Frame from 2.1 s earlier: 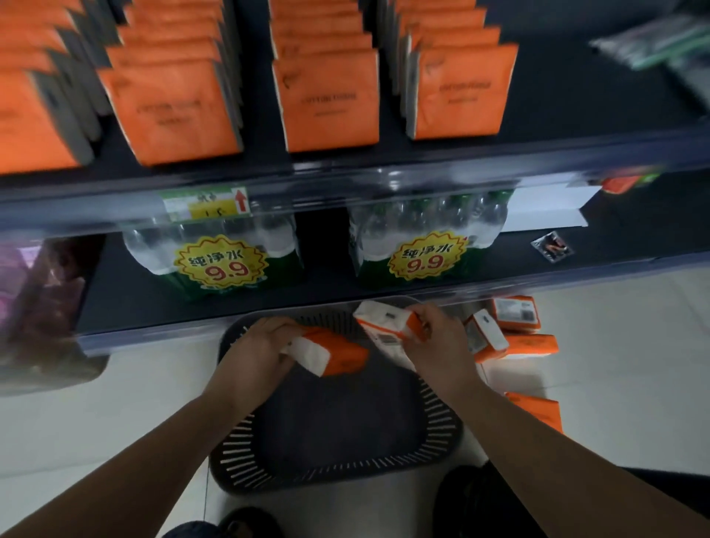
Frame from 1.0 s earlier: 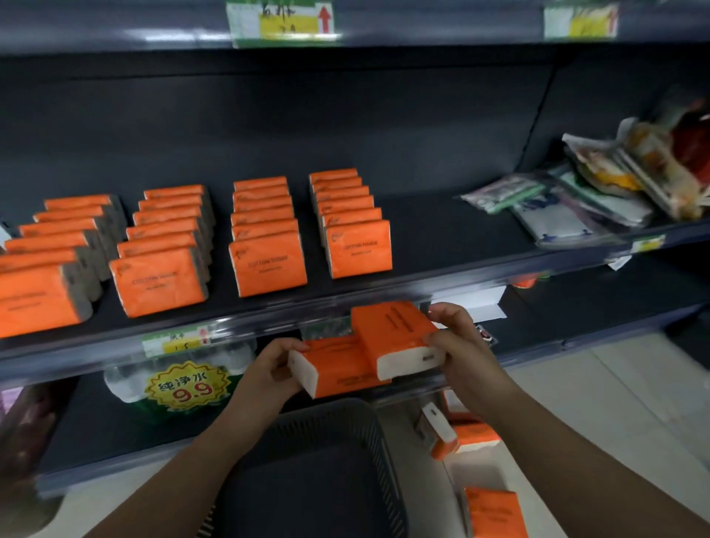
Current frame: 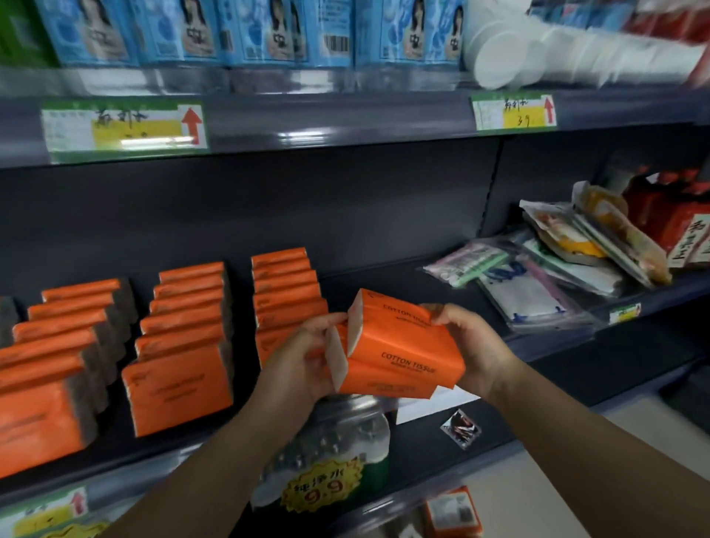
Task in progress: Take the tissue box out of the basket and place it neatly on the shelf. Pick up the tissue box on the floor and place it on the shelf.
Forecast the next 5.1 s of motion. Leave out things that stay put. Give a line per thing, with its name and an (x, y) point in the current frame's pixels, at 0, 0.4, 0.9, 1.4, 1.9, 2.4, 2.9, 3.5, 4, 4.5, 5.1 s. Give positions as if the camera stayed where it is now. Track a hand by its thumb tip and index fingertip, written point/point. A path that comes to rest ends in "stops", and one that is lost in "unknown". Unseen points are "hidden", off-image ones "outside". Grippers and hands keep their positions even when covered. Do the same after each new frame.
orange tissue pack: (372, 380) (395, 329) (350, 256) (359, 240) (356, 243) (356, 244) (357, 244) (364, 245) (364, 245) (364, 245) hidden
orange tissue pack: (402, 338) (410, 296) (392, 263) (369, 267) (363, 269) (363, 269) (362, 269) (367, 270) (369, 276) stops
left hand: (341, 342)/(355, 323) (390, 283)/(374, 267) (391, 251)/(358, 246) (354, 256)/(343, 254) (346, 262)/(339, 258) (344, 264)/(347, 265) (342, 266)/(342, 269) (345, 253)/(335, 246) (377, 275)/(374, 240) (420, 353)/(423, 311) (461, 477)/(471, 436)
right hand: (426, 325)/(411, 318) (427, 275)/(418, 263) (401, 255)/(394, 252) (383, 264)/(376, 254) (383, 271)/(373, 256) (384, 269)/(374, 261) (383, 268)/(374, 266) (381, 250)/(392, 230) (402, 276)/(410, 244) (460, 348)/(464, 307) (506, 496)/(504, 443)

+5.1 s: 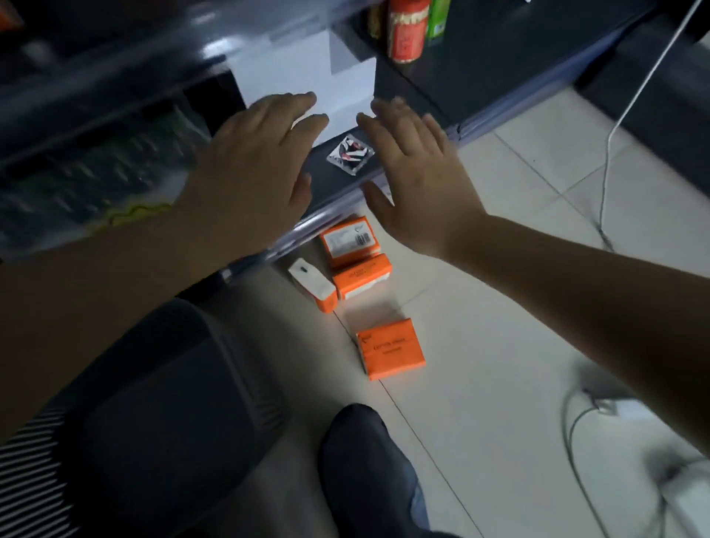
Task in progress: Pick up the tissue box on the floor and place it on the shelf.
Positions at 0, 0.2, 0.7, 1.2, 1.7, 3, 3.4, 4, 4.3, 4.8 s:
orange tissue pack: (313, 284) (313, 284) (313, 284) (313, 284) (314, 298) (303, 270) (283, 219) (257, 79) outside outside
orange tissue pack: (390, 348) (390, 348) (390, 348) (390, 348) (386, 354) (330, 292) (311, 247) (270, 91) outside outside
left hand: (301, 173)/(313, 114) (314, 243)/(325, 193) (325, 302)/(325, 254) (311, 297)/(327, 252) (305, 288)/(302, 282) (297, 275)/(300, 267) (269, 215)/(284, 225) (204, 58)/(240, 78) outside outside
right hand: (366, 183)/(363, 116) (380, 269)/(378, 217) (390, 342)/(391, 297) (398, 345)/(392, 302) (396, 354)/(396, 332) (349, 297)/(341, 267) (331, 249)/(334, 220) (308, 104)/(299, 93) outside outside

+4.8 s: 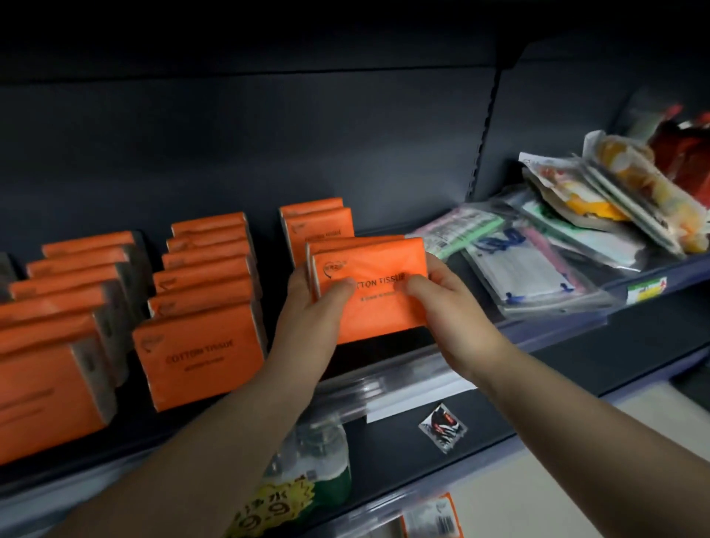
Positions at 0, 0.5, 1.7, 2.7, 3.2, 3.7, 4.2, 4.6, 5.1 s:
orange tissue pack: (353, 244) (325, 228) stops
orange tissue pack: (372, 289) (341, 261) (338, 265) stops
left hand: (348, 276)/(336, 254) (316, 253)/(298, 241) (320, 270)/(295, 247) (353, 285)/(347, 227) (403, 374)/(400, 308) (418, 502)/(422, 432) outside/(426, 521) outside outside
right hand: (396, 287)/(386, 265) (360, 258)/(348, 237) (358, 260)/(353, 236) (388, 287)/(399, 233) (438, 377)/(444, 315) (485, 523)/(484, 462) outside/(469, 526) outside outside

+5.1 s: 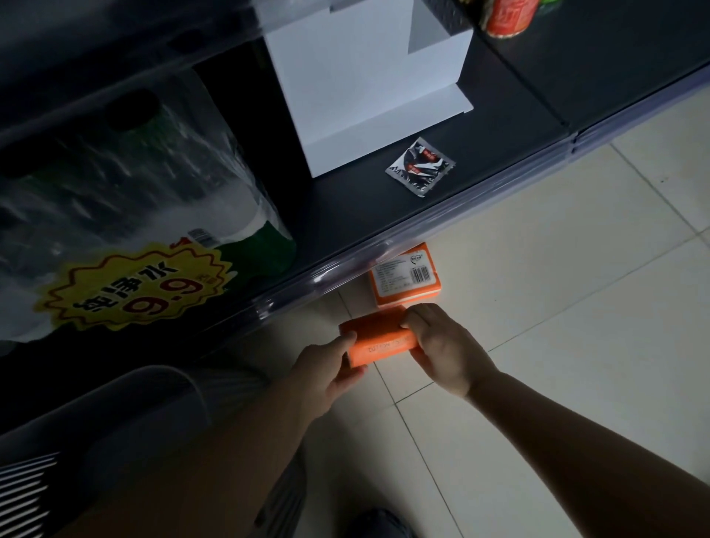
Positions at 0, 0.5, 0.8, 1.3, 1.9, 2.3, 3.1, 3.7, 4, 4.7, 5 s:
orange tissue pack: (379, 336) (356, 337) (345, 338) (341, 339) (342, 348) (325, 339) (351, 150) hidden hidden hidden hidden
orange tissue pack: (404, 274) (404, 274) (391, 282) (408, 293) (431, 312) (404, 339) (468, 301) hidden hidden hidden outside
left hand: (355, 336)/(354, 352) (338, 351)/(332, 354) (323, 352)/(323, 352) (317, 353)/(320, 347) (318, 361)/(320, 347) (320, 363)/(315, 333) (356, 274)/(318, 190) unknown
right hand: (411, 350)/(403, 332) (418, 293)/(401, 245) (410, 301)/(399, 245) (409, 316)/(412, 268) (459, 290)/(436, 290) (459, 285)/(412, 317) (523, 220)/(475, 207) unknown

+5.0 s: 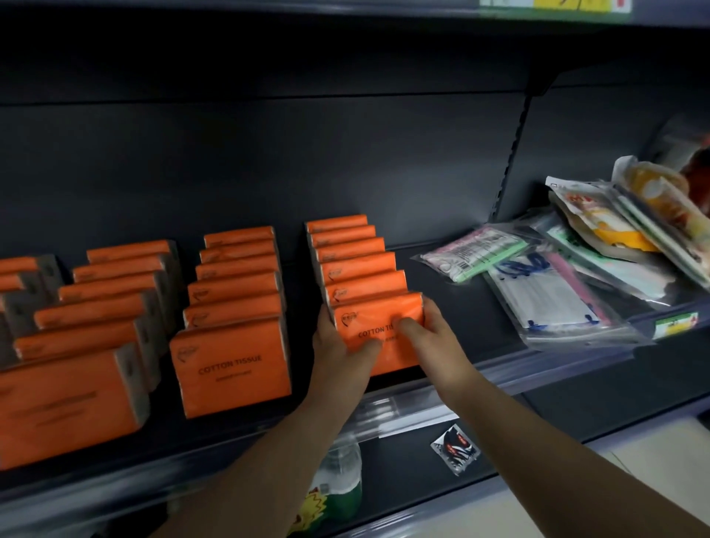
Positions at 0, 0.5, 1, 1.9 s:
orange tissue pack: (366, 286) (366, 288) (367, 287) (327, 292)
left hand: (383, 338)/(355, 299) (381, 343)/(355, 300) (377, 347)/(358, 310) (257, 324)/(245, 238)
right hand: (394, 315)/(394, 292) (396, 317)/(397, 301) (394, 317)/(397, 297) (315, 298)/(323, 241)

